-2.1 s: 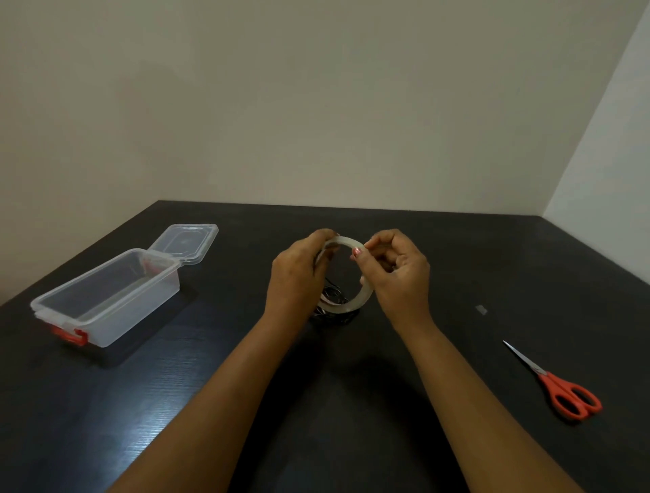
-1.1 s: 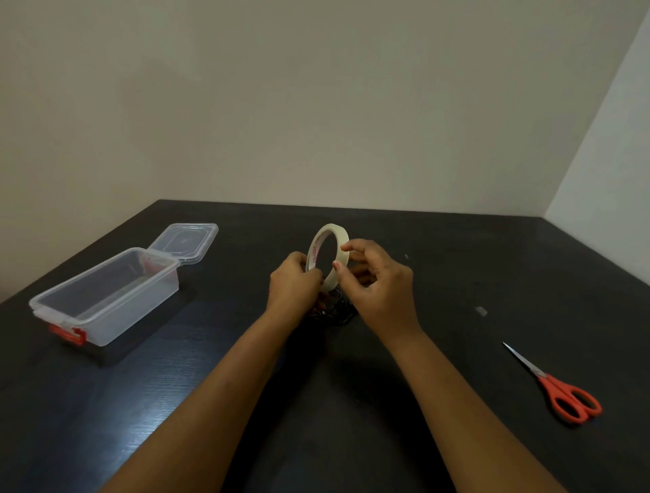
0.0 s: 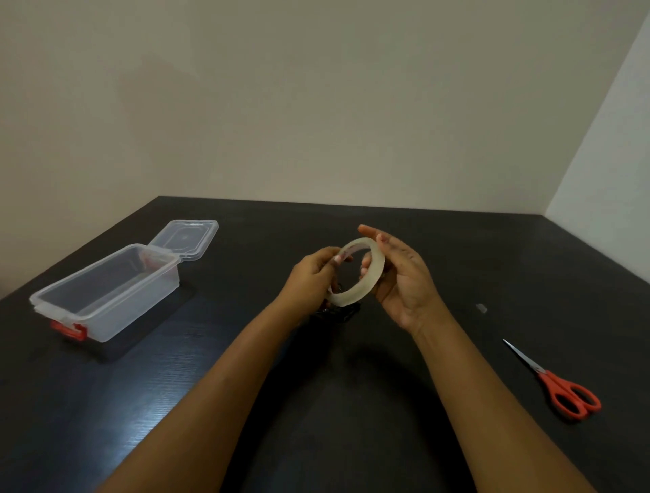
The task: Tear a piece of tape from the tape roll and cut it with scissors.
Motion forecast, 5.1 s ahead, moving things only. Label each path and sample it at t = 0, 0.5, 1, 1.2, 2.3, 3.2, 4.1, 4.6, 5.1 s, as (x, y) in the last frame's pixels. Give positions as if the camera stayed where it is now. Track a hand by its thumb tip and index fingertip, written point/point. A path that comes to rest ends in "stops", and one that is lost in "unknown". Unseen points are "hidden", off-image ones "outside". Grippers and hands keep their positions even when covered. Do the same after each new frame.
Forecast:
clear tape roll: (356, 271) (341, 264) (344, 264) (350, 263) (367, 261) (339, 262) (348, 280) (350, 281) (326, 294)
left hand: (339, 253)/(352, 254) (320, 246)/(327, 241) (321, 246)/(326, 234) (326, 239)/(330, 226) (337, 244)/(349, 225) (312, 244)/(328, 237) (337, 251)/(346, 237) (345, 250)/(347, 239) (341, 273)/(352, 279)
right hand: (376, 237)/(356, 228) (361, 258)/(343, 228) (364, 253)/(344, 223) (373, 254)/(345, 222) (393, 251)/(360, 226) (353, 263)/(334, 227) (370, 261)/(351, 240) (368, 258)/(357, 249) (355, 263)/(334, 264)

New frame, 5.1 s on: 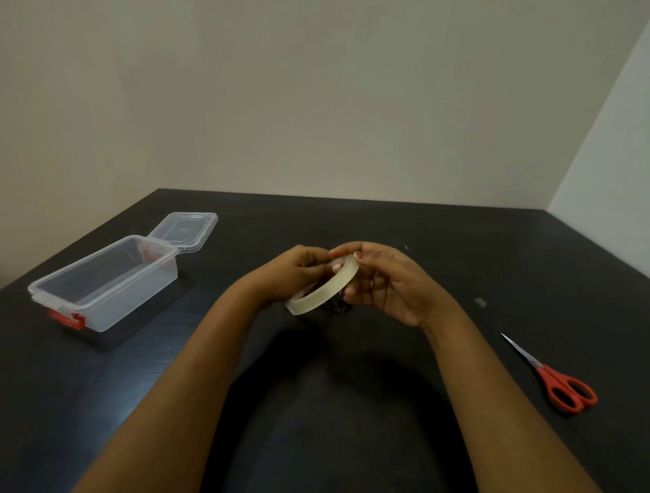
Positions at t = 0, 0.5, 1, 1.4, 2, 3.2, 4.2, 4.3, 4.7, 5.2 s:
clear tape roll: (323, 286) (346, 244) (347, 267) (344, 269) (341, 267) (346, 266) (342, 266) (343, 268) (340, 261) (315, 270)
left hand: (339, 265)/(349, 271) (360, 247)/(343, 247) (352, 247)/(332, 263) (344, 245)/(336, 262) (345, 244)/(340, 261) (347, 241)/(341, 256) (346, 245)/(340, 259) (349, 248)/(340, 261) (336, 233)/(337, 250) (309, 212)/(308, 251)
right hand: (352, 255)/(331, 256) (358, 237)/(349, 236) (343, 264)/(335, 271) (346, 262)/(331, 270) (348, 260)/(338, 275) (355, 261)/(337, 272) (349, 261)/(337, 272) (353, 263)/(339, 273) (349, 265)/(334, 249) (322, 265)/(317, 245)

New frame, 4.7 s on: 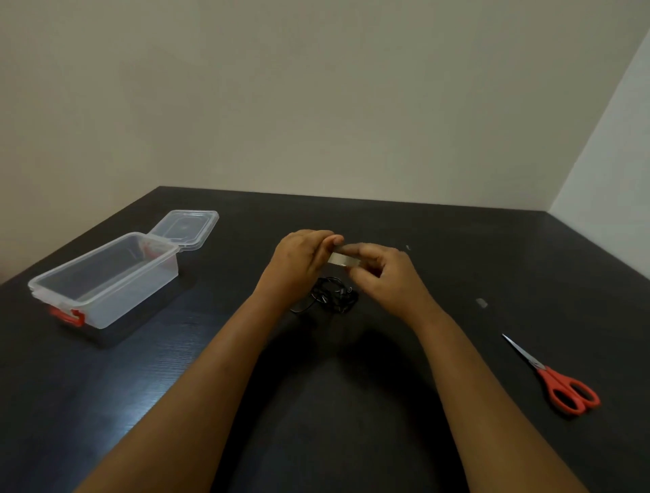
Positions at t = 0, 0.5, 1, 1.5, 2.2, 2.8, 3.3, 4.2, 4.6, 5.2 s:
clear tape roll: (341, 260) (316, 270) (318, 271) (329, 279) (333, 279) (332, 280) (332, 279) (317, 280) (357, 275) (431, 355)
left hand: (338, 233)/(338, 250) (311, 211)/(310, 250) (311, 210)/(314, 245) (326, 208)/(333, 250) (329, 207)/(332, 251) (326, 211)/(328, 251) (328, 211)/(328, 253) (319, 208)/(316, 252) (357, 244)/(357, 247) (450, 323)/(478, 302)
right hand: (351, 265)/(336, 249) (323, 264)/(318, 244) (325, 260)/(317, 242) (330, 244)/(331, 245) (330, 243)/(332, 244) (331, 244)/(337, 255) (326, 248)/(341, 263) (349, 235)/(341, 240) (424, 213)/(413, 217) (506, 341)/(504, 341)

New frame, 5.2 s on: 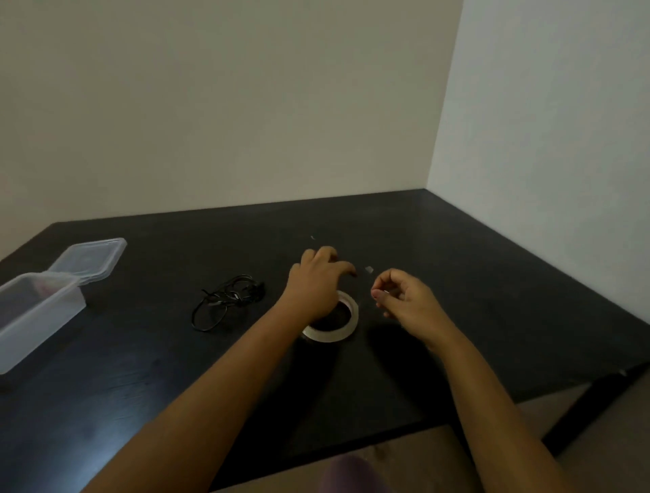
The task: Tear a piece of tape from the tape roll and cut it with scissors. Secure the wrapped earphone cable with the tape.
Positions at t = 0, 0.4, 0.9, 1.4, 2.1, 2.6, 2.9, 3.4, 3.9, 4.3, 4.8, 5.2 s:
clear tape roll: (329, 316) (345, 326) (343, 315) (325, 303) (317, 305) (316, 306) (315, 305) (354, 298) (388, 261) (398, 270) stops
red-handled scissors: (408, 309) (411, 310) (414, 312) (400, 306) (361, 293) (357, 293) (365, 290) (380, 307) stops
small piece of clear tape: hidden hidden hidden hidden (329, 268) (330, 267) (326, 258) (350, 274) (370, 263) (301, 264) (170, 292) (189, 278)
left hand: (338, 287)/(357, 266) (371, 304)/(372, 297) (371, 283)/(374, 278) (348, 282)/(346, 259) (332, 298)/(335, 264) (332, 300)/(337, 262) (330, 297)/(333, 253) (346, 310)/(355, 268) (371, 296)/(373, 258) (305, 290)/(304, 255) (187, 316)/(166, 280) (206, 312)/(187, 268)
right hand: (372, 289)/(370, 289) (375, 295)/(373, 295) (420, 322)/(417, 304) (409, 324)/(407, 322) (361, 306)/(359, 291) (359, 304)/(354, 292) (374, 302)/(365, 289) (386, 308)/(384, 305) (392, 262)/(395, 242) (401, 281)/(384, 261) (236, 283)/(235, 268) (232, 297)/(230, 287)

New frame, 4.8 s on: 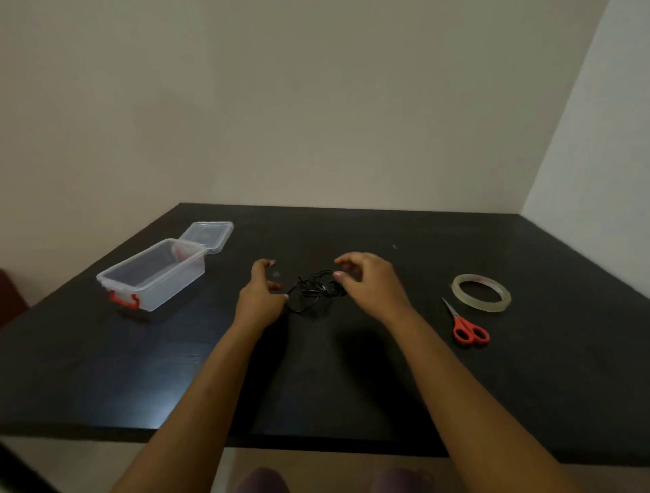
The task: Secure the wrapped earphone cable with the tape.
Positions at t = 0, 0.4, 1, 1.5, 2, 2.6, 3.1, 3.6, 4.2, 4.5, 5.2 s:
black earphone cable: (316, 290) (315, 289) (332, 270) (341, 266) (338, 272) (339, 270) (333, 269) (338, 275) (344, 262) (339, 257) (346, 261)
small piece of clear tape: (275, 271) (290, 263) (307, 252) (332, 244) (334, 242) (336, 244) (330, 245) (340, 256) (327, 236) (321, 229) (344, 230)
left hand: (286, 295)/(273, 261) (301, 295)/(290, 254) (327, 272)/(305, 243) (333, 262)/(326, 238) (333, 263)/(334, 240) (329, 263)/(332, 243) (334, 265)/(329, 249) (333, 273)/(333, 257) (344, 250)/(336, 244) (331, 235)/(331, 241) (349, 250)/(352, 231)
right hand: (334, 274)/(334, 260) (325, 286)/(323, 277) (346, 261)/(345, 257) (337, 258)/(343, 254) (343, 270)/(338, 273) (343, 269)/(337, 275) (342, 271)/(339, 269) (340, 272)/(338, 269) (350, 250)/(347, 257) (333, 265)/(334, 233) (345, 235)/(345, 223)

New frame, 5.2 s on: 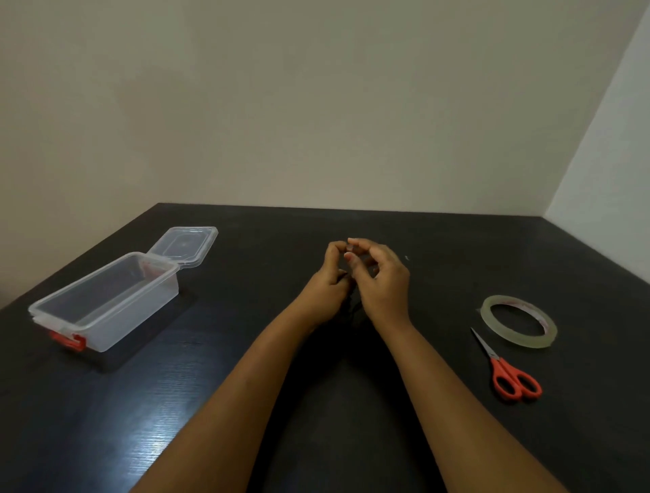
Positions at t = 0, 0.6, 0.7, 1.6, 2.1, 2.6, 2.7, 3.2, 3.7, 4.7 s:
black earphone cable: (349, 285) (347, 287) (343, 286) (339, 284) (341, 279) (333, 274) (331, 274) (319, 281) (313, 267) (315, 268)
small piece of clear tape: (348, 247) (369, 238) (352, 249) (360, 250) (399, 238) (357, 237) (344, 242) (328, 254) (346, 250) (352, 245)
left hand: (354, 271)/(357, 248) (345, 267)/(348, 246) (339, 261)/(346, 250) (330, 256)/(329, 249) (328, 261)/(331, 248) (316, 255)/(316, 249) (316, 254)/(318, 245) (312, 257)/(315, 245) (296, 243)/(298, 247) (301, 245)/(302, 227)
right hand: (349, 253)/(349, 238) (368, 239)/(368, 239) (352, 250)/(351, 248) (360, 252)/(356, 252) (382, 250)/(397, 238) (346, 268)/(352, 238) (343, 271)/(343, 243) (333, 277)/(329, 254) (322, 271)/(342, 248) (349, 255)/(346, 244)

